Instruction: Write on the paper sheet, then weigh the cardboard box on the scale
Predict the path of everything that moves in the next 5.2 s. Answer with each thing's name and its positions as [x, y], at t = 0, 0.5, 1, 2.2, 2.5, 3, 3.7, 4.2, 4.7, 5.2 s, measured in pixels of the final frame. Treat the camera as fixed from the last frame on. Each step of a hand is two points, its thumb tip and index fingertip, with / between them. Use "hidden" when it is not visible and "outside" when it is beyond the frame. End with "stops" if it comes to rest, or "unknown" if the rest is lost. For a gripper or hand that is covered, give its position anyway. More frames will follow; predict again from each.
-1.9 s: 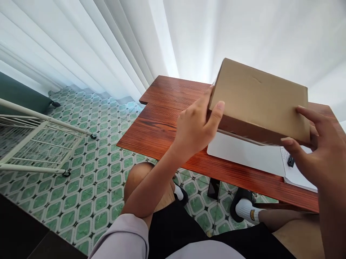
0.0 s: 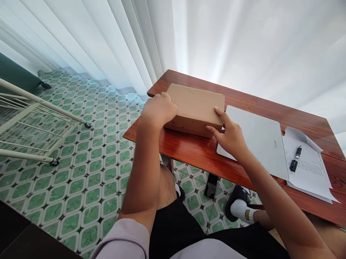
black and silver pen: [296, 158] [296, 158] [296, 158] [344, 172] [343, 176] [340, 175] [344, 175] [345, 174] outside [309, 164]
left hand: [171, 106]/[168, 102] [199, 90]/[210, 61] [255, 154]/[276, 151] [320, 213]/[325, 212] [316, 208]/[320, 207] [312, 206]/[318, 206] [312, 205]/[315, 204] [314, 207]/[311, 205] [313, 206]/[312, 205] [317, 205]/[311, 210]
right hand: [208, 127]/[214, 109] [235, 129]/[239, 111] [313, 147]/[302, 141] [326, 159]/[308, 155] [307, 161]/[309, 169] [301, 159]/[308, 168] [302, 159]/[310, 170] [303, 159]/[310, 170] [332, 158]/[330, 165] [308, 159]/[301, 149]

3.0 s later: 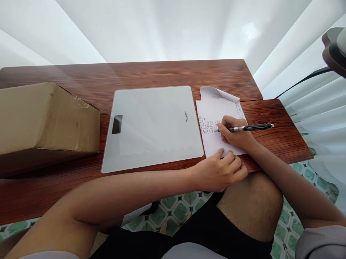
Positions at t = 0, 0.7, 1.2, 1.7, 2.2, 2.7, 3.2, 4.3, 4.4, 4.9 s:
black and silver pen: [246, 128] [248, 127] [247, 126] [266, 129] [227, 125] [227, 128] stops
left hand: [233, 173]/[240, 168] [233, 172]/[238, 167] [234, 173]/[235, 169] [233, 173]/[236, 169] [235, 170]/[238, 173] [190, 194]/[197, 182] outside outside outside outside
right hand: [217, 124]/[225, 132] [218, 124]/[227, 132] [218, 124]/[227, 132] [236, 112]/[239, 120] [231, 116]/[223, 109] [237, 117]/[228, 107] unknown

